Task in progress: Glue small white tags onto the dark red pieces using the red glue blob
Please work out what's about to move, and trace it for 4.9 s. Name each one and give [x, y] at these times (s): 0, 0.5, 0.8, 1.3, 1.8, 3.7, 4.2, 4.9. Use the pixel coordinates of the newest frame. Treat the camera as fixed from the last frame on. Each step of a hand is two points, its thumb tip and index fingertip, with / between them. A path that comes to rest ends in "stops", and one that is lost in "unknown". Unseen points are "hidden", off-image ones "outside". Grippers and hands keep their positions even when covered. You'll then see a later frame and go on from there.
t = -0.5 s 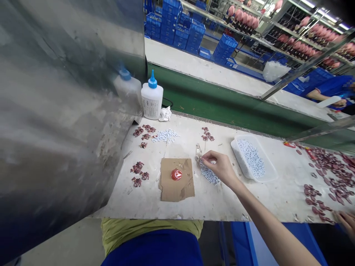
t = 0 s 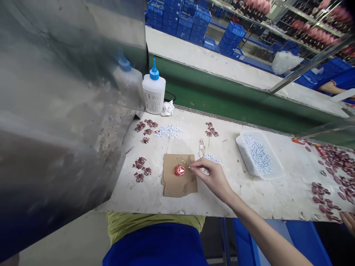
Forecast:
dark red piece: hidden [132, 215] [137, 208] [157, 202] [165, 211] [215, 141] stops
small white tag: [189, 168] [184, 170] [185, 170] [188, 177] [179, 203] hidden hidden hidden
small white tag: hidden hidden hidden hidden hidden hidden [201, 158] [194, 170]
right hand: [191, 167]/[190, 168] [189, 170]/[187, 172] [190, 170]/[187, 171] [192, 178]/[191, 180] [182, 210]/[180, 208] [210, 155]/[207, 156] [204, 159]/[202, 162] [194, 171]/[192, 171]

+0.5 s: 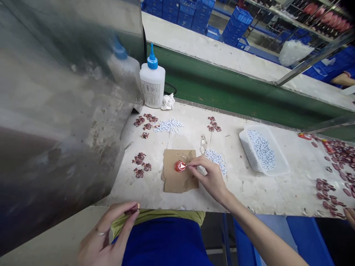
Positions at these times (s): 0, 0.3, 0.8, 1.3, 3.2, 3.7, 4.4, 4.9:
dark red piece: [132, 211] [137, 203] [157, 198] [166, 206] [218, 136] stops
small white tag: [185, 166] [185, 166] [189, 173] [179, 201] hidden hidden hidden hidden
small white tag: hidden hidden hidden hidden hidden [203, 154] [196, 166] [189, 174]
left hand: [133, 214]/[132, 204] [144, 210]/[142, 195] [160, 200]/[161, 193] [169, 206]/[171, 201] unknown
right hand: [190, 166]/[188, 168] [191, 166]/[188, 167] [193, 175]/[192, 176] [183, 208]/[181, 206] [212, 151]/[209, 152] [206, 155]/[203, 158] [196, 167]/[193, 166] [190, 176]/[188, 174]

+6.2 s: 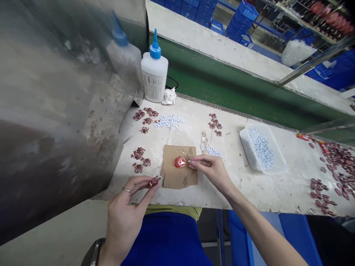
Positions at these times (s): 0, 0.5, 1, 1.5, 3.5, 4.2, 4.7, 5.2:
dark red piece: [154, 181] [156, 182] [165, 195] [165, 194] [223, 118] stops
dark red piece: hidden hidden hidden hidden hidden hidden [124, 202] [155, 196]
small white tag: [189, 162] [186, 162] [182, 187] [177, 191] hidden hidden hidden hidden
left hand: [155, 186]/[150, 179] [157, 186]/[159, 181] [168, 197]/[171, 191] [169, 196]/[173, 193] unknown
right hand: [190, 163]/[189, 161] [188, 163]/[186, 163] [186, 190]/[183, 191] [182, 196]/[175, 193] [207, 156]/[204, 159] [191, 160]/[189, 160] [191, 163]/[187, 165] [191, 163]/[186, 165]

